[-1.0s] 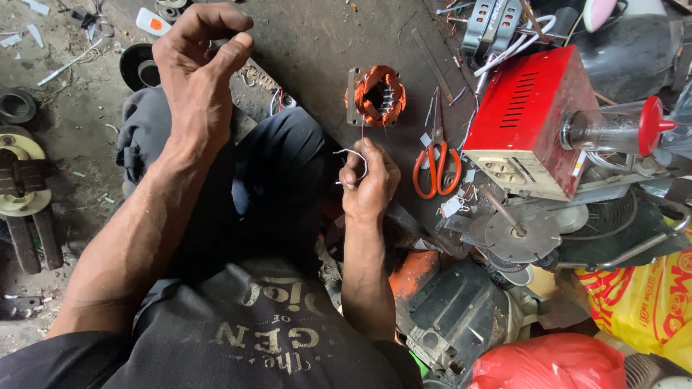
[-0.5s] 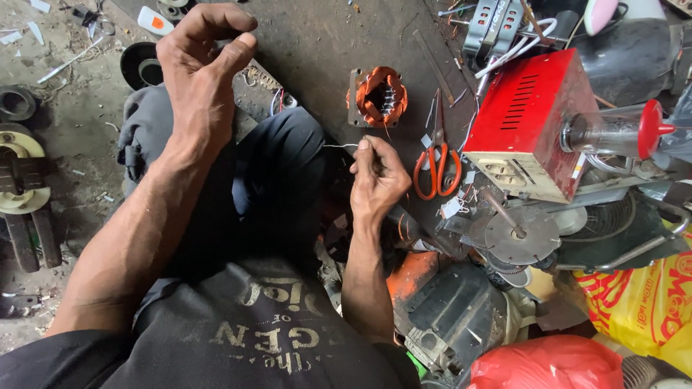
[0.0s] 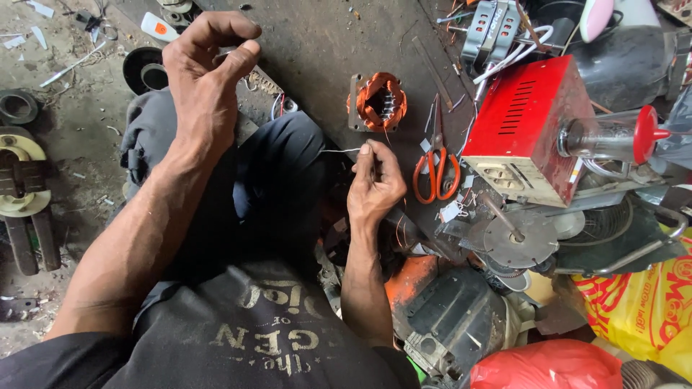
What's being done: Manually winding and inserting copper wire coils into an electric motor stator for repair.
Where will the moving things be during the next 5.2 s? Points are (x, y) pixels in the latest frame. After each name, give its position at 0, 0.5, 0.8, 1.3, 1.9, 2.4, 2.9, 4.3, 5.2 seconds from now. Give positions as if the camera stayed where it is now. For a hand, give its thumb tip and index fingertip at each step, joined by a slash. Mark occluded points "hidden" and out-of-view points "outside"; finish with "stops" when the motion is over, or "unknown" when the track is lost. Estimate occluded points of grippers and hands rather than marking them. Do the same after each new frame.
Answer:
copper-wound motor stator: (377, 103) (377, 103) (377, 103) (369, 94) (366, 80) (392, 90) (392, 90) (367, 102) (369, 100)
short white wire sleeve: (346, 150) (353, 147) (358, 154) (345, 165) (387, 204) (366, 10) stops
left hand: (254, 49)/(253, 35) (263, 52)/(263, 38) (296, 77)/(298, 63) (346, 133)/(358, 126) (332, 115)/(348, 102) (359, 143)/(359, 140) (292, 130)/(277, 121) (345, 126)/(363, 105) (350, 126)/(361, 112)
right hand: (365, 150)/(367, 143) (370, 146)/(373, 139) (378, 163)/(380, 158) (356, 172)/(355, 168) (448, 206)/(438, 225) (471, 104)/(511, 74) (432, 196)/(436, 191) (348, 141)/(375, 110) (361, 123)/(368, 118)

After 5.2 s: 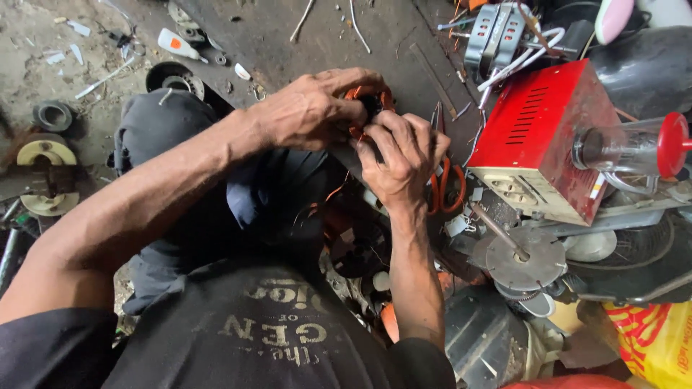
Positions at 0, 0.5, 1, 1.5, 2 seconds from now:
left hand: (349, 137)/(359, 122) (345, 131)/(346, 125) (341, 142)/(346, 127) (340, 151)/(366, 116) (327, 136)/(357, 108)
right hand: (360, 134)/(366, 128) (351, 132)/(366, 132) (358, 136)/(361, 132) (386, 141)/(393, 105) (361, 149)/(371, 110)

